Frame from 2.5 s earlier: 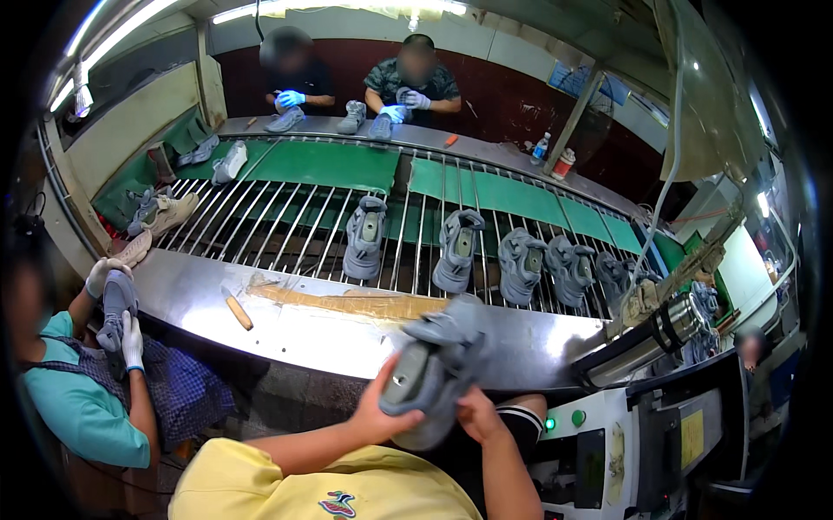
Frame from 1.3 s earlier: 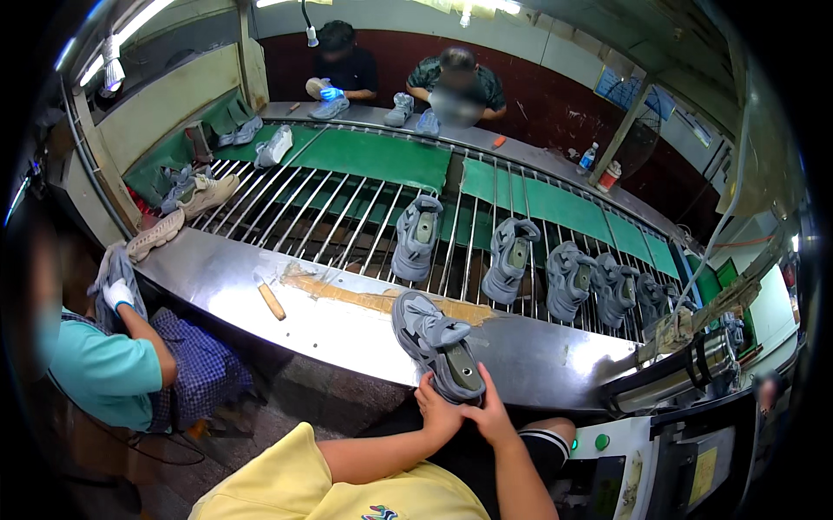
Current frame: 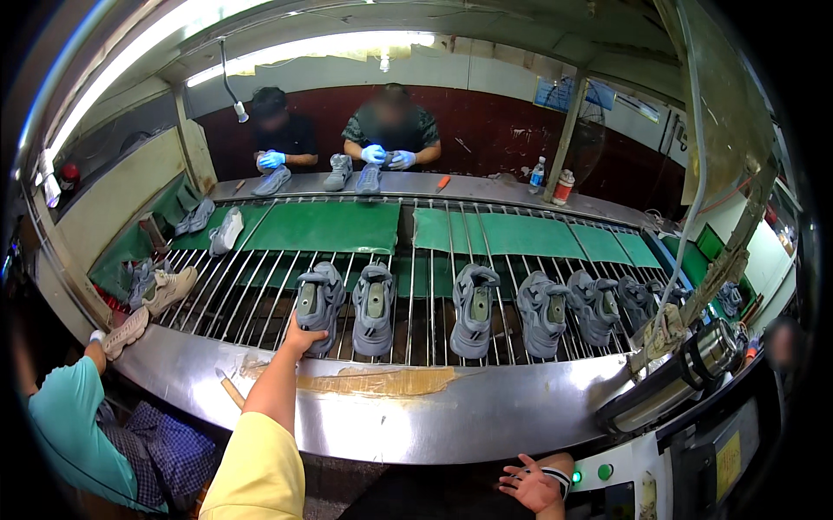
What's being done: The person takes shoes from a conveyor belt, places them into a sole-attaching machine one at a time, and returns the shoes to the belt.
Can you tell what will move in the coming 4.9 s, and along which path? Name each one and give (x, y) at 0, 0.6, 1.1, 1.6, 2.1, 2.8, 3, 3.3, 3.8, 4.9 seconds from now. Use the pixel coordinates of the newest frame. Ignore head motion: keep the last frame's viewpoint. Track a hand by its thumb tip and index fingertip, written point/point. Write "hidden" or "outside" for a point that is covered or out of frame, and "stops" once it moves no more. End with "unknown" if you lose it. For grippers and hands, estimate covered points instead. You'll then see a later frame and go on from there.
beige sneaker: hidden hidden hidden hidden hidden (715, 469) (715, 469) (715, 469) (709, 468) (679, 507)
left hand: (327, 337)/(305, 309) (324, 327)/(295, 310) (331, 365)/(321, 355) (328, 367)/(320, 355) (326, 366)/(318, 355) (322, 366)/(314, 354) (318, 365)/(312, 356) (314, 362)/(307, 353) (309, 359)/(302, 350) (424, 462)/(432, 445)
right hand: (541, 475)/(521, 455) (513, 463)/(501, 464) (503, 431)/(495, 431) (479, 447)/(473, 440) (506, 445)/(497, 435) (514, 442)/(502, 434) (506, 439)/(496, 435) (526, 447)/(519, 440) (719, 445)/(744, 442) outside/(685, 501)

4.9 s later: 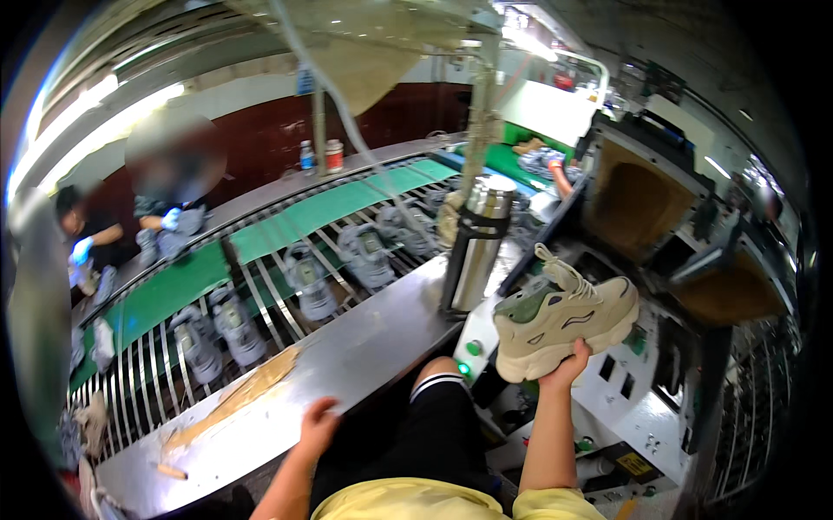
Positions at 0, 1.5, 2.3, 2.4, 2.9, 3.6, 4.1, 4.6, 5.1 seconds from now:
beige sneaker: (566, 322) (176, 370) (175, 357) stops
left hand: (336, 416)/(332, 399) (185, 380)/(163, 379) (174, 414)/(164, 409) (177, 425)/(167, 422) (199, 439)/(195, 446) (199, 446)/(192, 452) stops
right hand: (579, 340)/(574, 316) (485, 341)/(480, 329) (467, 348)/(468, 339) stops

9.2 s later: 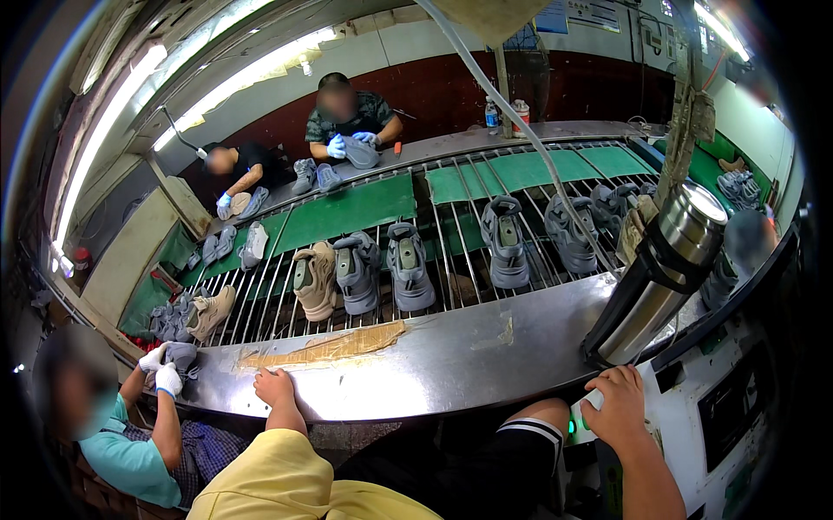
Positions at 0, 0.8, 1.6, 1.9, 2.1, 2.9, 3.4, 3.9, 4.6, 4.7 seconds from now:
gray sneaker: (361, 152) (361, 152) (361, 152) (361, 152) (361, 152) (361, 152) (361, 152) (361, 152) (361, 152) (301, 164)
left hand: (276, 373)/(265, 372) (276, 372)/(266, 372) (275, 372)/(265, 373) (275, 372)/(265, 374) (275, 372)/(265, 374) (275, 373)/(264, 373) (276, 373)/(267, 374) (273, 375)/(263, 375) (318, 226)/(320, 230) (323, 219)/(324, 223)

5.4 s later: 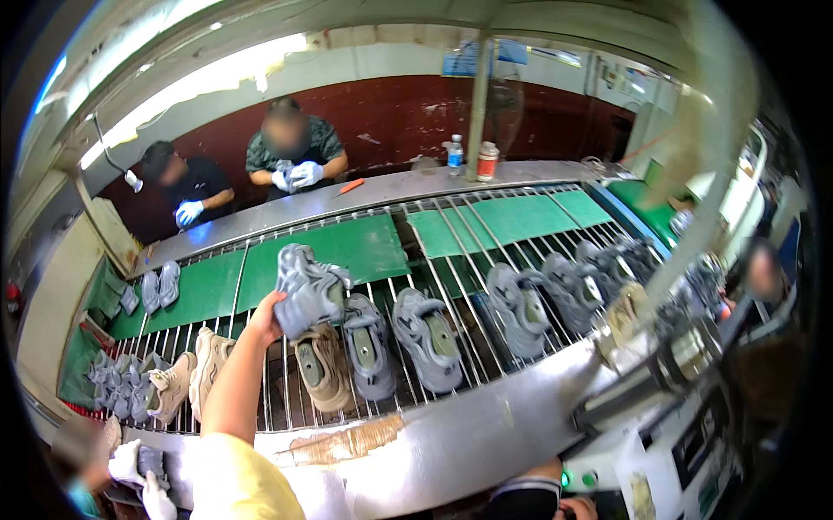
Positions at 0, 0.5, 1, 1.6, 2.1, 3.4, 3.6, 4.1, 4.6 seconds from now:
gray sneaker: (310, 291) (546, 504) hidden hidden hidden hidden hidden hidden hidden
beige sneaker: (211, 368) (211, 368) (211, 368) (211, 368) (211, 368) (245, 362) (240, 365) (299, 431) outside
left hand: (283, 293)/(295, 292) outside (498, 493)/(499, 495) (473, 489)/(474, 490) outside (247, 397)/(218, 377) (241, 395)/(221, 377) (269, 468)/(286, 451) (453, 505)/(467, 501)
right hand: (563, 510)/(565, 503) outside/(538, 484) unknown

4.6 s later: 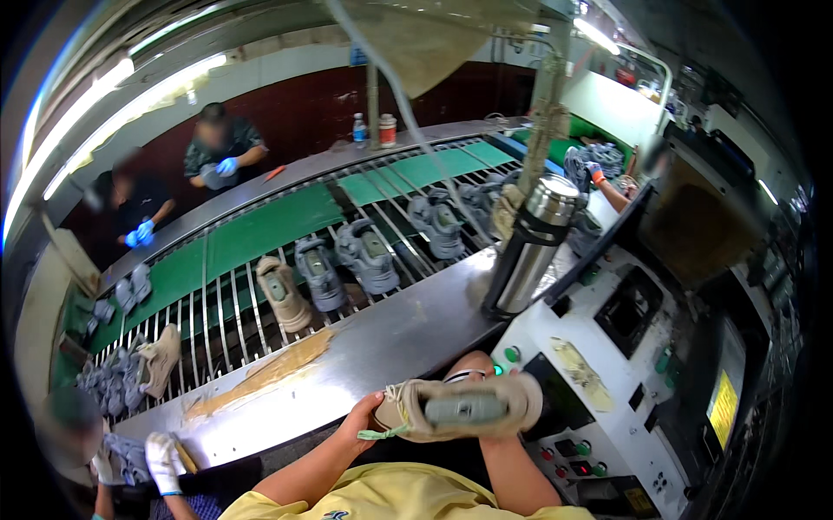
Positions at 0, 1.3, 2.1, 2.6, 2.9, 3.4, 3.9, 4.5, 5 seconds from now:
beige sneaker: (456, 407) (669, 303) (644, 296) (606, 282) (606, 282) hidden hidden hidden hidden
gray sneaker: hidden hidden (214, 316) (214, 316) (214, 316) (215, 315) (208, 335) (271, 387) (359, 367)
left hand: (381, 395)/(396, 393) (386, 368)/(387, 372) (422, 375)/(424, 368) (440, 387)/(451, 387) (302, 387)/(301, 382) (226, 327)/(224, 307) (227, 335)/(218, 314) (262, 362)/(259, 335) (357, 324)/(347, 297)
right hand: (511, 375)/(489, 366) (678, 300)/(704, 290) (635, 304)/(653, 291) outside outside (508, 436)/(509, 436) (528, 509)/(529, 509) (516, 486)/(517, 487) (547, 480)/(551, 479)

